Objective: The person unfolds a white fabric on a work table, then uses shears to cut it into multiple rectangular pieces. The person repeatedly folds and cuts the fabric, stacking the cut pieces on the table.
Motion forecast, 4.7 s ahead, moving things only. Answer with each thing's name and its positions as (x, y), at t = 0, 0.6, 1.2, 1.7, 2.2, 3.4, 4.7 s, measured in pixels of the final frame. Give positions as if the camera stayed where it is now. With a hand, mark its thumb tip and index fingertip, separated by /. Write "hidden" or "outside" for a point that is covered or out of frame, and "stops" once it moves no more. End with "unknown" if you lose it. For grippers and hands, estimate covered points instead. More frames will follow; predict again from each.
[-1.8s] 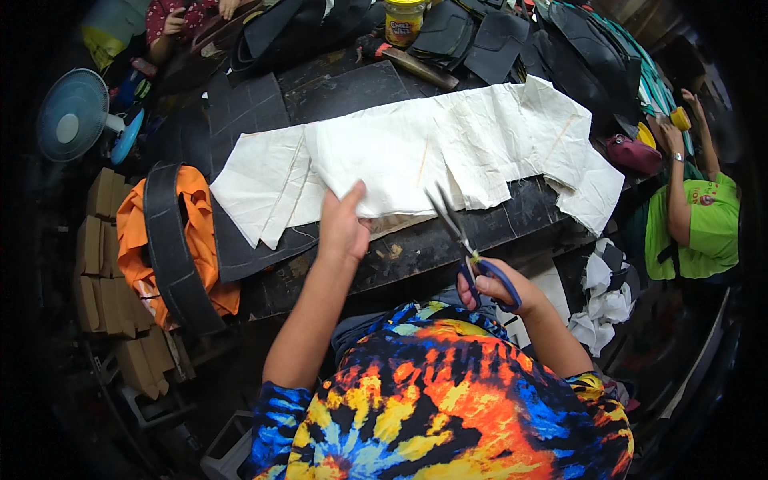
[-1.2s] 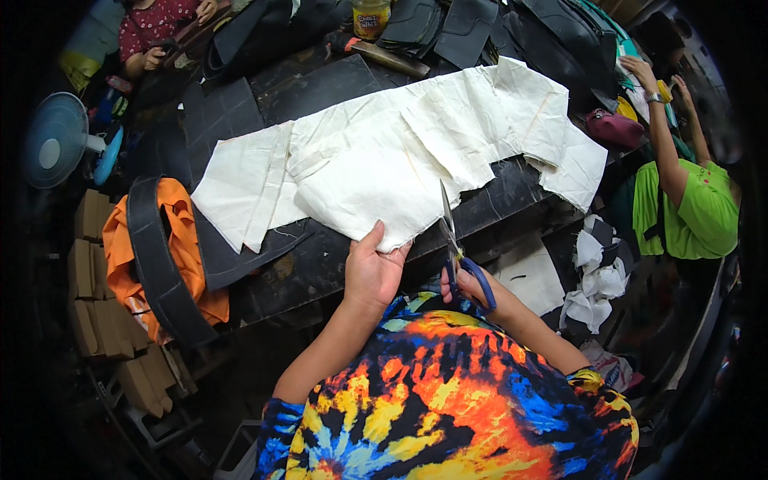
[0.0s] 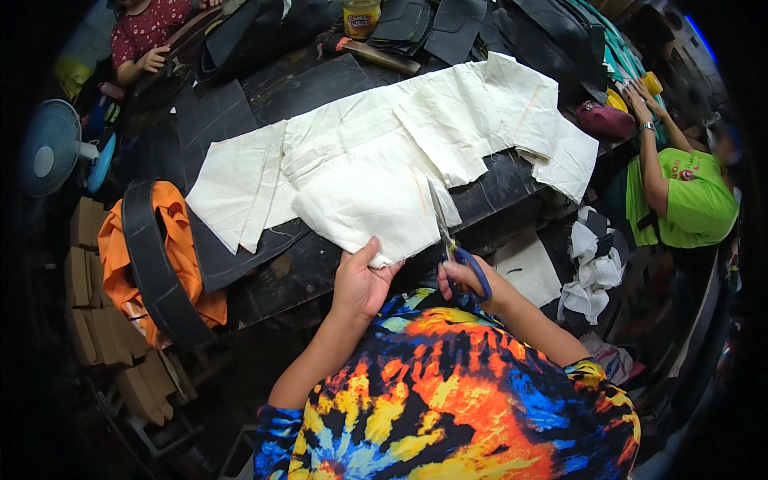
blue-handled shears: (449, 244) (448, 237) (458, 226) (447, 184) (447, 183) (448, 181) (460, 217)
folded white fabric piece: (370, 206) (370, 212) (371, 223) (238, 165) (229, 180) (242, 184) (248, 185)
stack of cut white fabric: (238, 185) (238, 185) (238, 185) (238, 185) (238, 185) (238, 185) (255, 205)
left hand: (376, 238)/(371, 215) (375, 244)/(371, 220) (346, 243)/(346, 215) (202, 150)/(197, 139) (195, 158)/(198, 146) (211, 176)/(199, 166) (223, 178)/(209, 160)
right hand: (438, 269)/(444, 277) (433, 258)/(437, 270) (453, 247)/(452, 260) (430, 213)/(435, 212) (431, 211)/(435, 210) (432, 206)/(434, 206) (464, 247)/(462, 246)

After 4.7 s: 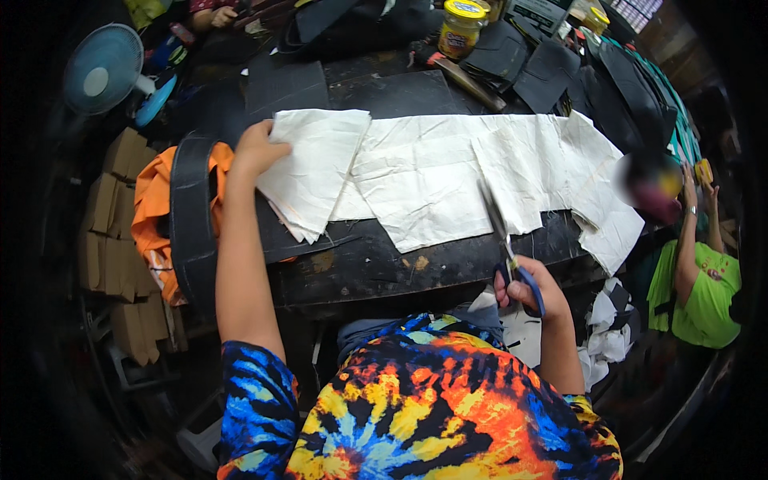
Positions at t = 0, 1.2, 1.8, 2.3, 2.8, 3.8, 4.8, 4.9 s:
blue-handled shears: (509, 256) (529, 215) (495, 189) (585, 172) (627, 175) (564, 144) (583, 137) (585, 136)
folded white fabric piece: (312, 166) (377, 41) (417, 73) stops
stack of cut white fabric: (312, 186) (377, 63) (422, 93) stops
white fabric sheet: (438, 192) (438, 192) (438, 192) (463, 180) (457, 206) (448, 204) (450, 189) (450, 190)
left hand: (288, 150)/(277, 128) (342, 21)/outside (385, 201)/(359, 156) (394, 227)/(391, 216) (364, 161)/(359, 147) (309, 181)/(314, 165) (341, 192)/(322, 156) (339, 188)/(323, 153)
right hand: (506, 284)/(502, 282) (505, 231)/(508, 226) (511, 221)/(524, 197) (560, 189)/(567, 186) (596, 181)/(600, 176) (554, 166)/(568, 159) (561, 159)/(569, 152) (562, 158)/(570, 151)

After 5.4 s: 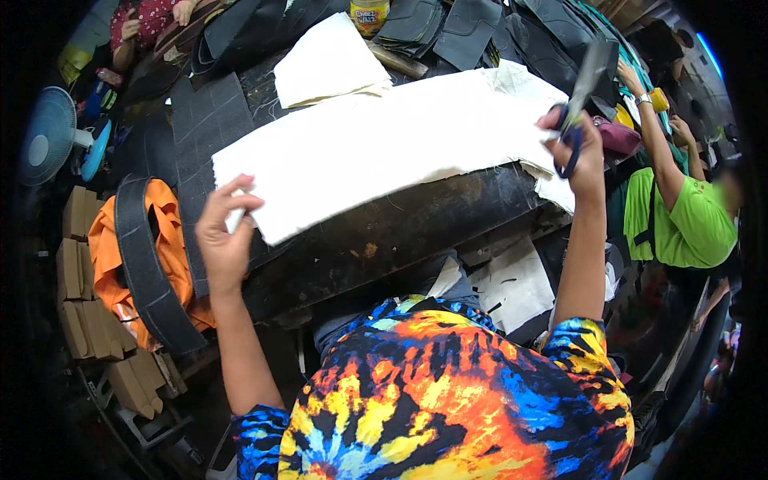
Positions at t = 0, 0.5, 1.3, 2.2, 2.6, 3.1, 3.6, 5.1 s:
blue-handled shears: (571, 116) (489, 144) (497, 145) (535, 109) (518, 98) (509, 141) stops
white fabric sheet: (390, 156) (384, 183) (375, 204) stops
white fabric sheet with orange lines: (383, 108) (383, 108) (383, 108) (383, 108) (372, 113) (343, 85) (334, 129) (387, 176)
left hand: (248, 211)/(257, 198) (409, 236)/(406, 188) (370, 294)/(371, 262) (279, 156)/(264, 141) (291, 120)/(274, 89) (258, 55)/(247, 39) (238, 197)/(235, 178) (296, 207)/(286, 181)
right hand: (543, 136)/(549, 122) (453, 170)/(463, 162) (476, 161)/(482, 158) (530, 130)/(544, 128) (503, 138)/(504, 112) (440, 77)/(440, 59) (513, 141)/(508, 131) (505, 59)/(496, 54)

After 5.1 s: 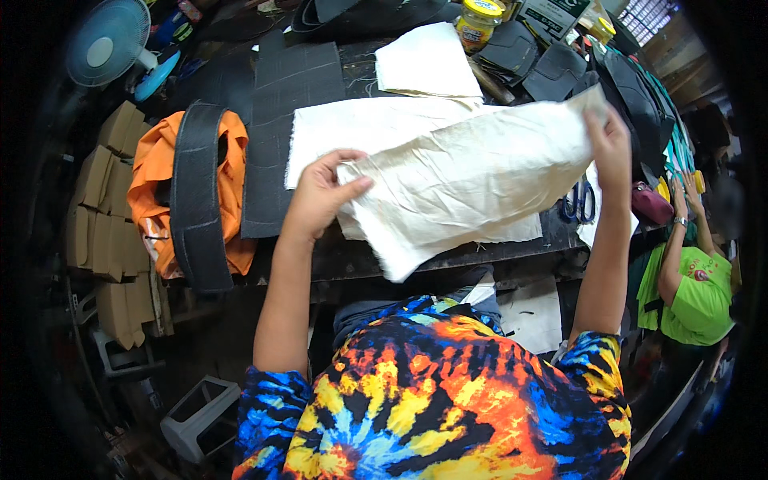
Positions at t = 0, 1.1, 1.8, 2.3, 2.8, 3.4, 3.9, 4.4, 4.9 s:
white fabric sheet: (510, 230) (462, 199) (437, 198) (439, 193) hidden hidden hidden hidden hidden
white fabric sheet with orange lines: (468, 180) (549, 359) (536, 375) (568, 243) (439, 203) (441, 198) (443, 199) (436, 192) (433, 192)
left hand: (371, 182)/(366, 156) (479, 151)/(479, 131) (406, 145)/(405, 148) (492, 319)/(498, 289) (339, 199)/(333, 163) (339, 187)/(335, 178) (354, 185)/(345, 179) (336, 181)/(334, 180) (328, 171)/(326, 179)
right hand: (587, 111)/(579, 104) (639, 389)/(629, 399) (620, 379)/(603, 389) (644, 165)/(642, 140) (531, 155)/(536, 163) (529, 143)/(531, 139) (535, 140)/(539, 144) (535, 137)/(537, 139) (532, 135)/(538, 139)

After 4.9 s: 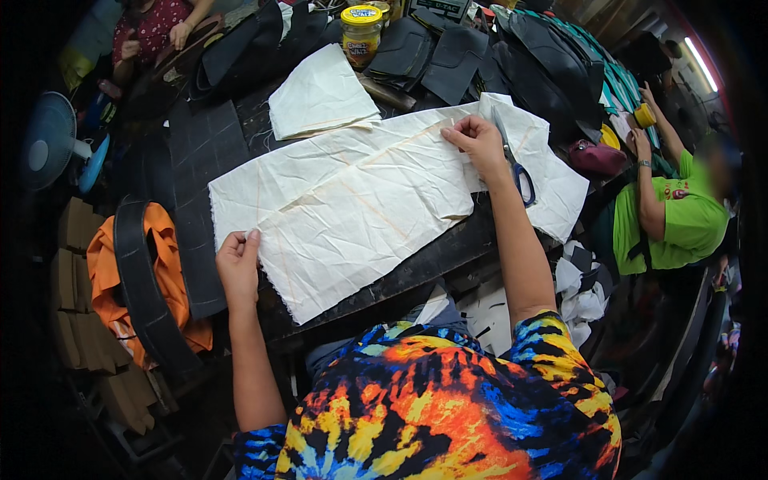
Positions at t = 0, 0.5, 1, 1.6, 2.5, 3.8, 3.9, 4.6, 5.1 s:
blue-handled shears: (509, 154) (509, 154) (509, 154) (509, 154) (509, 154) (510, 160) (508, 161) (513, 171) (430, 314)
white fabric sheet: hidden hidden hidden (348, 261) (340, 251) (353, 256) (354, 255) (318, 262) (313, 266)
white fabric sheet with orange lines: (360, 218) (361, 219) (357, 208) (353, 204) (339, 199) (342, 206) stops
left hand: (255, 230)/(256, 237) (259, 226)/(260, 236) (250, 204)/(247, 219) (274, 257)/(269, 233) (250, 226)/(234, 203) (346, 249)/(339, 222) (349, 246)/(343, 220) (366, 236)/(359, 214) (369, 233)/(359, 212)
right hand: (444, 130)/(452, 133) (447, 126)/(456, 131) (450, 123)/(459, 130) (443, 139)/(456, 119) (436, 233)/(436, 198) (523, 188)/(527, 177) (525, 188)/(532, 173) (521, 198)/(521, 187) (439, 332)/(439, 333)

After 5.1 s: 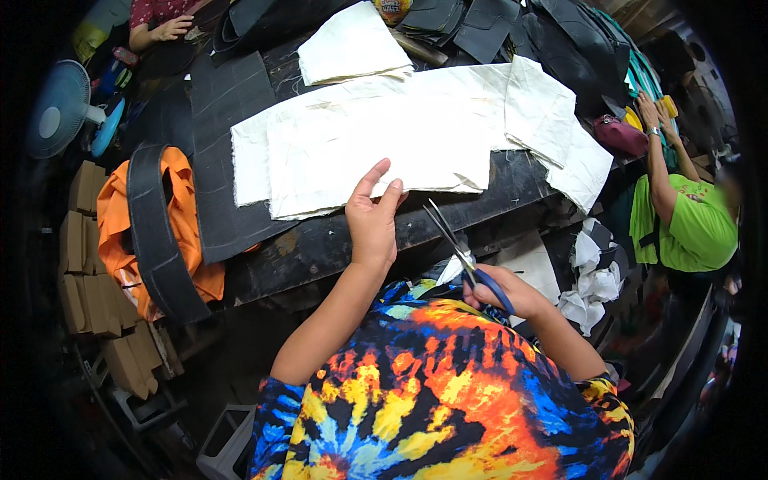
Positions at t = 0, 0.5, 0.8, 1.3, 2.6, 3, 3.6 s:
blue-handled shears: (466, 260) (439, 235) (442, 232) (431, 199) (411, 150) (464, 117) (473, 114)
white fabric sheet with orange lines: (378, 150) (378, 149) (378, 147) (362, 148) (366, 124) (393, 143) (361, 168)
left hand: (399, 181)/(389, 161) (406, 185)/(392, 163) (407, 189)/(394, 166) (396, 189)/(395, 166) (399, 199)/(398, 177) (385, 213)/(376, 195) (406, 212)/(401, 185)
right hand: (467, 289)/(465, 292) (427, 254)/(435, 267) (431, 252)/(439, 267) (425, 221)/(431, 241) (404, 173)/(412, 188) (483, 143)/(495, 130) (642, 117)/(632, 79)

